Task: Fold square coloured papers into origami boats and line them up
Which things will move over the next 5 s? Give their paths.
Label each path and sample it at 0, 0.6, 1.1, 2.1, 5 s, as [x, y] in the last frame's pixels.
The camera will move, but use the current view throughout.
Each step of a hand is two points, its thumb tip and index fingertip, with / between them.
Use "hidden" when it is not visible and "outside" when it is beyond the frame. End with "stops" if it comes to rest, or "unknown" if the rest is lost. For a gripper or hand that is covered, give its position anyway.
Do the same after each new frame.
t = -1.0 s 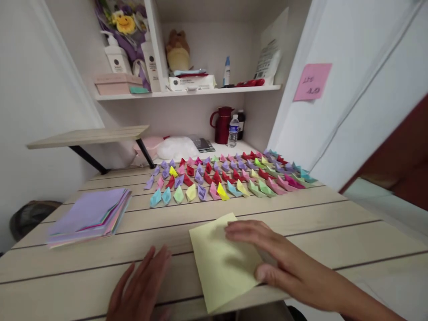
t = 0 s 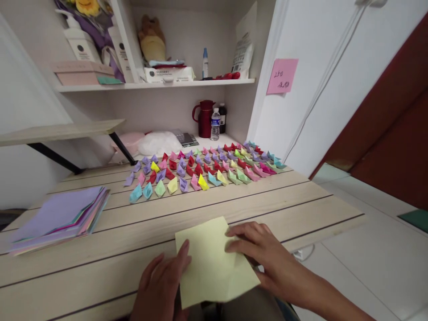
pale yellow origami paper: [213, 262] [207, 243] [209, 240] [205, 251] [223, 268]
left hand: [172, 293]/[183, 248] [185, 246]/[179, 220] [213, 274]/[214, 250] [208, 289]/[214, 266] unknown
right hand: [247, 265]/[228, 256] [229, 245]/[216, 215] [228, 250]/[218, 231] [218, 238]/[226, 237] [241, 260]/[243, 264]

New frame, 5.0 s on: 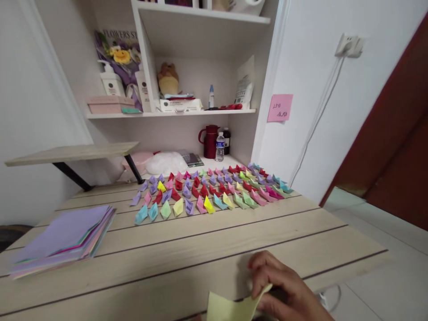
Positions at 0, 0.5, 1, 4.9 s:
pale yellow origami paper: [234, 308] [236, 286] [232, 291] [212, 287]
right hand: [254, 299]/[256, 305] [219, 261]/[224, 253] [203, 277]/[206, 274] [244, 258]/[221, 269]

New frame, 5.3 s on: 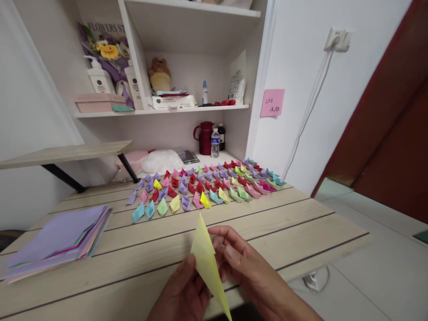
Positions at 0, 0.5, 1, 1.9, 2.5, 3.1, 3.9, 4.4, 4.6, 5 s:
pale yellow origami paper: [208, 264] [209, 271] [211, 271] [215, 277] [209, 287] [212, 286] [212, 279] [211, 283] [210, 284] [213, 286]
left hand: [197, 255]/[210, 251] [198, 259]/[209, 249] [196, 257]/[209, 250] [197, 257]/[192, 243] [195, 291]/[197, 264] [188, 305]/[194, 286] [188, 295]/[205, 290] [192, 294]/[205, 292] [186, 296]/[195, 288] [184, 297]/[201, 276]
right hand: [223, 246]/[209, 235] [220, 282]/[205, 232] [215, 267]/[206, 240] [221, 265]/[229, 263] [222, 274]/[216, 272] [221, 271]/[221, 276] [219, 269]/[215, 266] [218, 265]/[203, 263] [222, 267]/[203, 267] [225, 267]/[206, 271]

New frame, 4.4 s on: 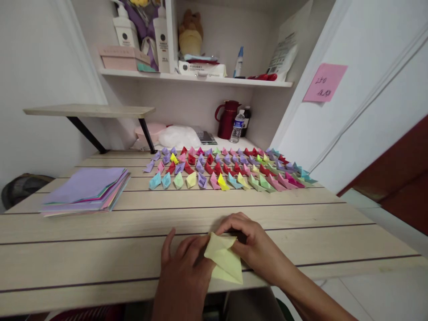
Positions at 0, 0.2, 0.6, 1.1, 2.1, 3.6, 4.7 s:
pale yellow origami paper: [223, 258] [222, 258] [225, 260] [229, 263] [232, 260] [228, 260] [249, 293]
left hand: [202, 262]/[216, 264] [196, 263]/[206, 258] [195, 263]/[213, 249] [201, 262]/[212, 248] [214, 251]/[215, 255] [221, 272]/[230, 247] [218, 282]/[218, 291]
right hand: [232, 243]/[217, 238] [236, 246]/[218, 242] [239, 246]/[220, 246] [244, 258]/[235, 258] [234, 247]/[239, 247] [240, 295]/[228, 254] [267, 320]/[261, 301]

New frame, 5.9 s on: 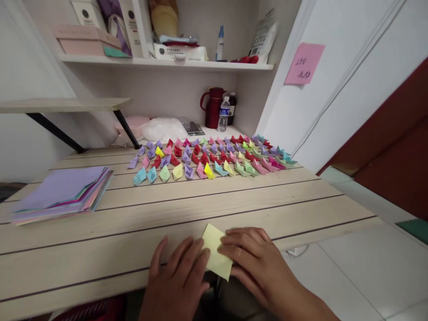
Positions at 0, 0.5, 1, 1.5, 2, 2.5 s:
pale yellow origami paper: [216, 252] [214, 238] stops
left hand: [205, 276]/[210, 255] [200, 249]/[202, 249] [197, 243]/[197, 246] [199, 244]/[196, 248] [208, 269]/[228, 248] [200, 273]/[222, 246]
right hand: [228, 263]/[219, 252] [226, 241]/[225, 242] [222, 239]/[225, 239] [221, 238]/[227, 239] [223, 236]/[217, 226] [247, 248]/[236, 224]

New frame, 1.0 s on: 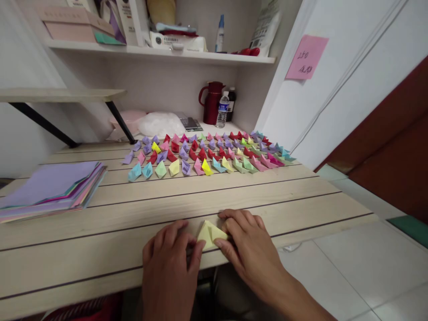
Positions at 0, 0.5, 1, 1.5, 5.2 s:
pale yellow origami paper: [211, 236] [210, 235] [209, 234] [212, 235] [218, 279]
left hand: [193, 241]/[193, 244] [195, 241]/[193, 245] [204, 267]/[225, 245] [196, 270]/[219, 244] [216, 266]/[231, 272]
right hand: [219, 236]/[222, 236] [218, 235]/[224, 236] [220, 233]/[214, 223] [245, 245]/[233, 222] [225, 300]/[217, 256]

